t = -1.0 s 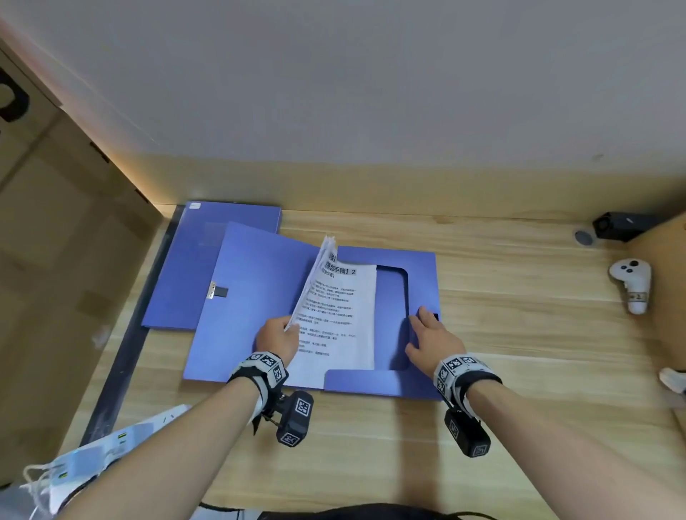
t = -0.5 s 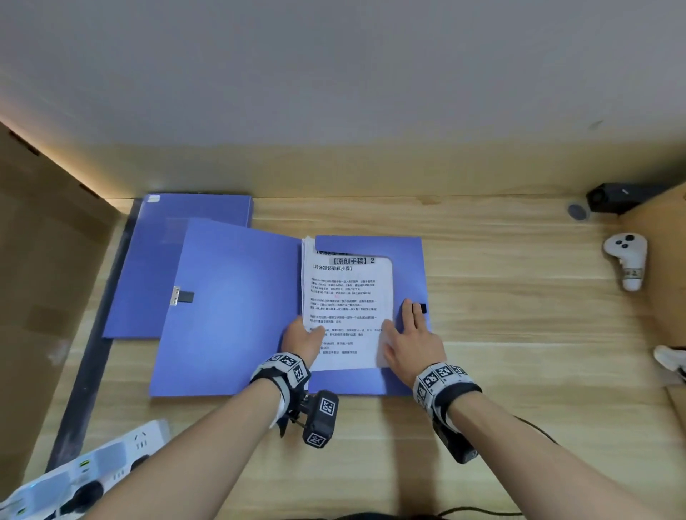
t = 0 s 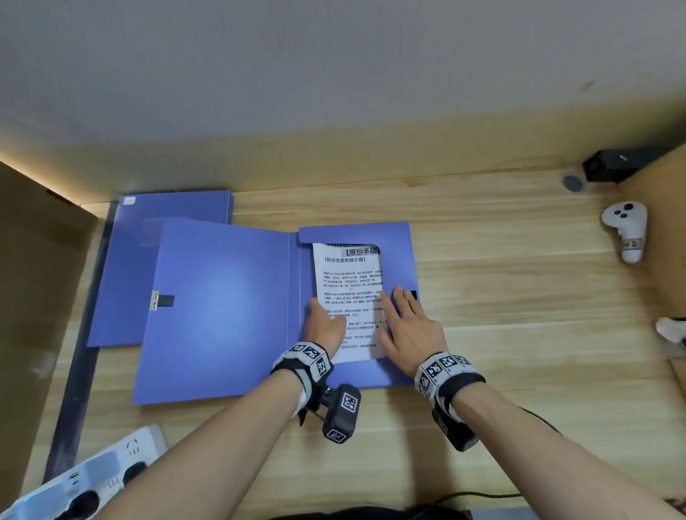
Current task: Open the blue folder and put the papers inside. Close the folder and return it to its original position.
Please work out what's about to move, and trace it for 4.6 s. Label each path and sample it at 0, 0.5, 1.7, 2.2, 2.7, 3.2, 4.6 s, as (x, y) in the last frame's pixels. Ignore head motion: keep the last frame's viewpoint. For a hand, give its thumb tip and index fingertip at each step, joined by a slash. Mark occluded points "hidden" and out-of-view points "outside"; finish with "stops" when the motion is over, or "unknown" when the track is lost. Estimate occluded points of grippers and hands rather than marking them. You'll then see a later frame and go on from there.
blue box folder: (287, 309) (287, 309) (300, 305) (351, 311) (359, 297) (368, 305) (186, 255)
left hand: (336, 316)/(327, 306) (341, 331)/(323, 310) (170, 359)/(156, 344) (333, 353)/(327, 321) (329, 332)/(308, 308) (330, 345)/(310, 327) (97, 288)/(97, 268)
right hand: (382, 324)/(386, 292) (383, 329)/(386, 295) (387, 360)/(395, 326) (402, 333)/(400, 322) (412, 311)/(417, 312) (430, 327)/(430, 328) (210, 282)/(231, 266)

